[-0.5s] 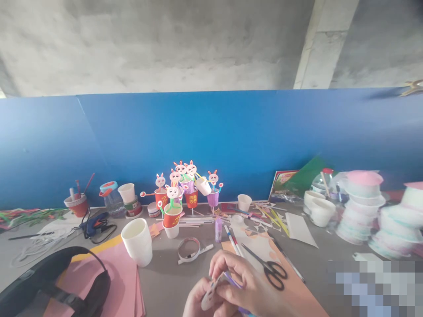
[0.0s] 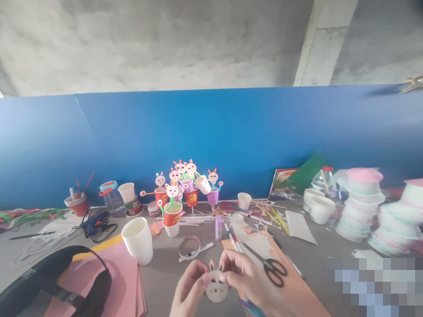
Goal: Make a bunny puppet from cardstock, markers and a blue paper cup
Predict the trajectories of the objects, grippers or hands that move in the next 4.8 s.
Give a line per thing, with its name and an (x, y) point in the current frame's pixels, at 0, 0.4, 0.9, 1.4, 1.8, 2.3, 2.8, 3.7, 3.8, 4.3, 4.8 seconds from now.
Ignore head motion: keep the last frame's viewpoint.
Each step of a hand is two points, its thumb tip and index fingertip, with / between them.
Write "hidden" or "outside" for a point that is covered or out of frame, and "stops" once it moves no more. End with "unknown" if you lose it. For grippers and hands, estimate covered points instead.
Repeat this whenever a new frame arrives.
white paper bunny head: (217, 287) (218, 290) (219, 291) (220, 293) (220, 291) (219, 282) (218, 282) (218, 271) stops
small peach paper bunny ear: (221, 264) (220, 266) (221, 266) (221, 267) (221, 267) (219, 260) (219, 260) (217, 253) stops
left hand: (206, 271)/(209, 281) (216, 270)/(211, 281) (216, 269)/(212, 281) (218, 271)/(213, 283) (217, 270)/(213, 282) (217, 262)/(212, 275) (218, 262)/(213, 275) (215, 254)/(210, 265) stops
right hand: (221, 277)/(226, 274) (215, 275)/(223, 278) (217, 273)/(224, 276) (219, 274)/(224, 279) (221, 272)/(224, 278) (218, 267)/(223, 270) (220, 267)/(223, 270) (218, 259)/(221, 260) (218, 257)/(221, 259) (214, 256)/(220, 259) (217, 258)/(221, 260)

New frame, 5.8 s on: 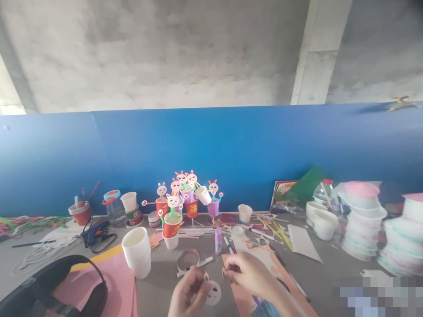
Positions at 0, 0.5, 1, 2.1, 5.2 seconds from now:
white paper bunny head: (213, 293) (207, 283) (207, 288) hidden (207, 306)
purple glue stick: (218, 241) (218, 241) (217, 240) (220, 285) (242, 309)
purple glue stick cap: (218, 232) (218, 232) (217, 234) (208, 287) (186, 316)
left hand: (208, 279)/(206, 291) (200, 282)/(204, 286) (197, 287)/(206, 292) (208, 306)/(207, 316) (201, 308)/(198, 298)
right hand: (230, 273)/(229, 282) (225, 290)/(219, 295) (217, 249)/(215, 240) (223, 296)/(234, 294) outside/(231, 313)

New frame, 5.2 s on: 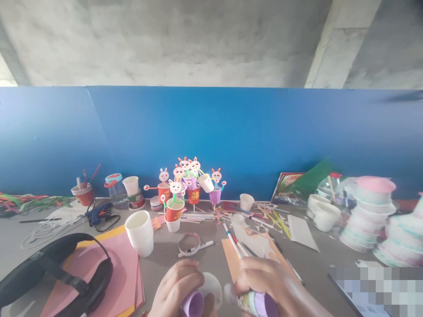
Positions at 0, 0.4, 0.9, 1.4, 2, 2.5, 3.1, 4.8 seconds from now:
white paper bunny head: (211, 290) hidden hidden hidden hidden (218, 296) (219, 294) (214, 292)
small peach paper bunny ear: hidden hidden hidden hidden hidden hidden (244, 266) (223, 291)
purple glue stick: (254, 302) (259, 259) (235, 279) (238, 255) (210, 235) stops
purple glue stick cap: (194, 305) (200, 280) (211, 278) (222, 254) (203, 228) stops
left hand: (205, 291)/(202, 281) (209, 285)/(209, 289) (206, 292)/(211, 279) unknown
right hand: (244, 305)/(236, 298) (260, 252)/(251, 253) (235, 283)/(231, 277) (241, 256)/(237, 256) (232, 241)/(232, 239) (260, 269)/(249, 266) (252, 274)/(244, 266) (226, 290)/(228, 295)

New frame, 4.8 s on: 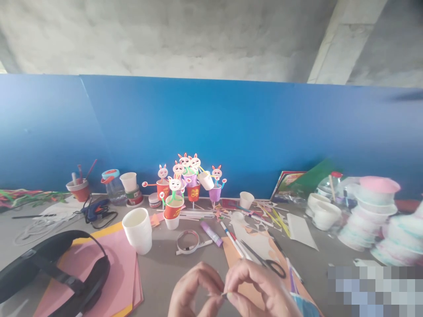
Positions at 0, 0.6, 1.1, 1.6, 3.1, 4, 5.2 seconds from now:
white paper bunny head: (215, 295) (222, 295) (222, 295) (224, 296) (224, 299) (223, 298) (221, 292)
small peach paper bunny ear: (225, 293) (223, 272) (224, 271) (225, 271) (226, 272) (224, 270) (222, 268)
left hand: (221, 299)/(218, 303) (223, 281)/(216, 284) (224, 278)/(216, 283) (225, 278)/(220, 281) (225, 279)/(221, 286) (225, 277)/(220, 283) (221, 273)/(219, 280)
right hand: (228, 293)/(230, 297) (225, 269)/(225, 270) (224, 265)/(227, 268) (226, 265)/(229, 270) (224, 273)/(228, 273) (222, 276)/(225, 264) (225, 271)/(224, 262)

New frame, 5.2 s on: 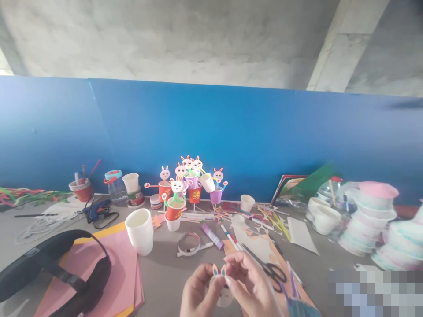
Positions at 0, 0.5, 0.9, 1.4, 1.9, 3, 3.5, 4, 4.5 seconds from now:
white paper bunny head: (223, 293) (223, 295) (224, 292) (224, 290) (214, 289) (219, 287) (219, 290) (218, 290) (211, 294)
small peach paper bunny ear: (224, 269) (225, 270) (225, 270) (226, 270) (223, 282) hidden hidden hidden hidden
left hand: (224, 274)/(221, 281) (223, 276)/(223, 285) (224, 276)/(222, 277) (221, 277)/(219, 281) (206, 291)/(212, 297) (209, 294)/(219, 308) (207, 295)/(216, 307) (206, 289)/(214, 301) (204, 292)/(209, 303)
right hand: (226, 273)/(226, 264) (228, 273)/(224, 264) (228, 272)/(227, 264) (228, 271)/(227, 265) (223, 284)/(224, 283) (231, 299)/(229, 314) (230, 301)/(227, 313) (239, 299)/(233, 308) (238, 288)/(234, 292)

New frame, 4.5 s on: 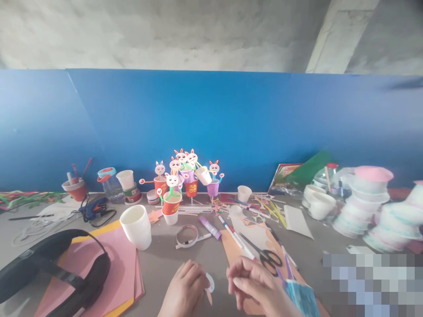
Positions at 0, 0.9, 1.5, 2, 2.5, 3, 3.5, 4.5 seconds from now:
white paper bunny head: (209, 283) (213, 273) stops
thin roll of tape: (187, 236) (187, 236) (189, 236) (200, 236) (207, 237) stops
left hand: (202, 281)/(207, 291) (190, 277)/(201, 279) (181, 248)/(190, 246) (201, 249)/(203, 252) (211, 253)/(218, 249) (214, 249)/(221, 248) (213, 250)/(220, 250) (209, 248)/(214, 257)
right hand: (233, 276)/(231, 280) (250, 269)/(251, 287) (271, 226)/(270, 221) (233, 240)/(230, 242) (223, 247)/(217, 245) (221, 244)/(222, 246) (220, 244)/(224, 250) (219, 247)/(224, 253)

